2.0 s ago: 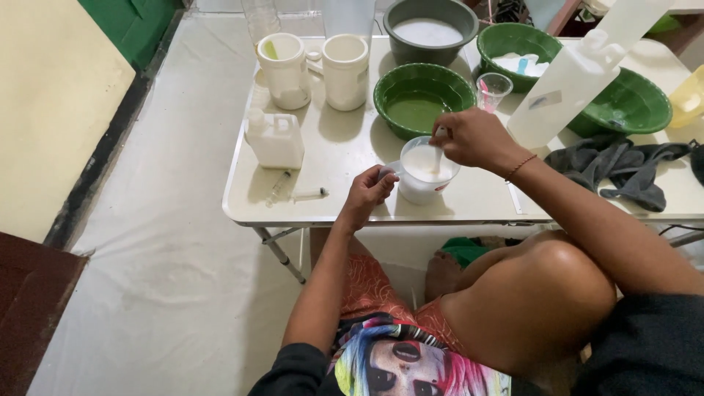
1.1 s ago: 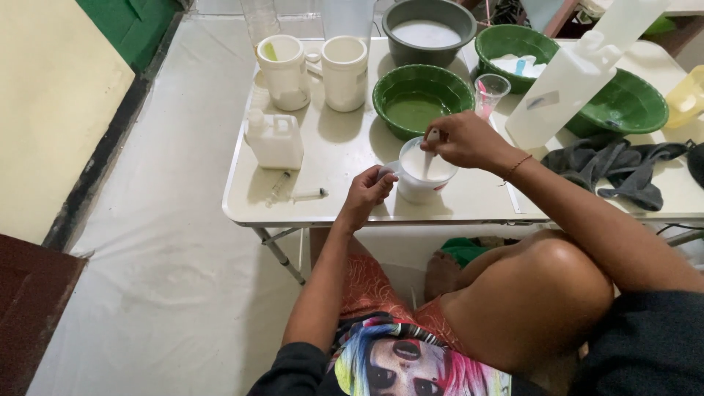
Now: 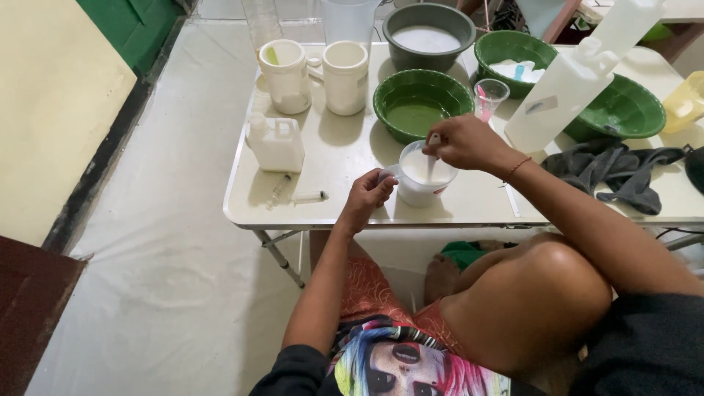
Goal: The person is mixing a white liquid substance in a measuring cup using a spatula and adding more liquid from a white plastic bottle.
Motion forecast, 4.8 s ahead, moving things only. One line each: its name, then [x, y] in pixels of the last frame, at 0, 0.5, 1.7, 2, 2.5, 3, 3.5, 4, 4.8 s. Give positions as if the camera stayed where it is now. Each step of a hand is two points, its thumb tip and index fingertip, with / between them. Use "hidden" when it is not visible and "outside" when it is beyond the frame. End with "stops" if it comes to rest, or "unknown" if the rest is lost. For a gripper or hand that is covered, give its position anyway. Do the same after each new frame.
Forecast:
right hand: [432, 152]/[428, 149] [435, 143]/[432, 144] [429, 149]/[427, 150] [427, 151]/[423, 150] [432, 149]/[433, 148] [437, 136]/[432, 136] [433, 135]/[425, 136] [430, 149]/[426, 150] [442, 139]/[435, 143]

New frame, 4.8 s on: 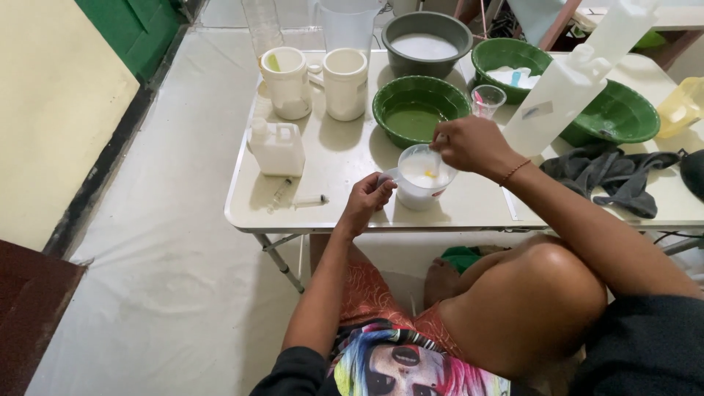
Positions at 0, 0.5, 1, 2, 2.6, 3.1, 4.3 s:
small white spatula: [437, 162] [426, 152] [426, 157] [420, 159] [420, 158] [431, 158] [427, 153]
right hand: [440, 144]/[434, 148] [436, 134]/[430, 136] [431, 148]/[425, 144] [424, 150]/[418, 152] [425, 145]/[418, 147] [437, 142]/[431, 148] [432, 137]/[424, 139]

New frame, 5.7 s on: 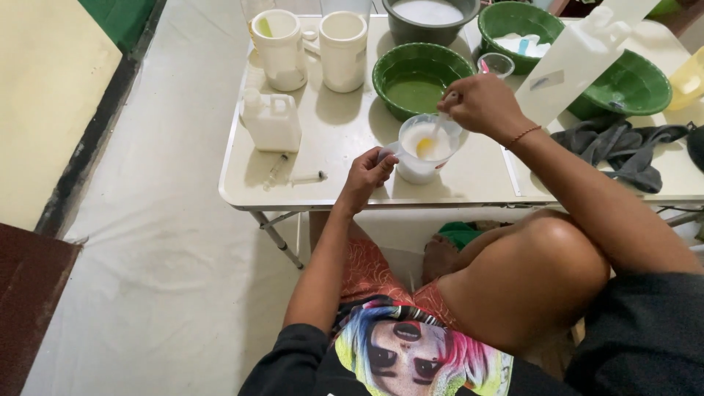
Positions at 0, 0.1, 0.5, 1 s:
small white spatula: [438, 124] [423, 133] [429, 141] [425, 129]
right hand: [447, 102]/[439, 109] [430, 120]/[421, 123] [429, 130]/[420, 133] [432, 116]/[423, 119]

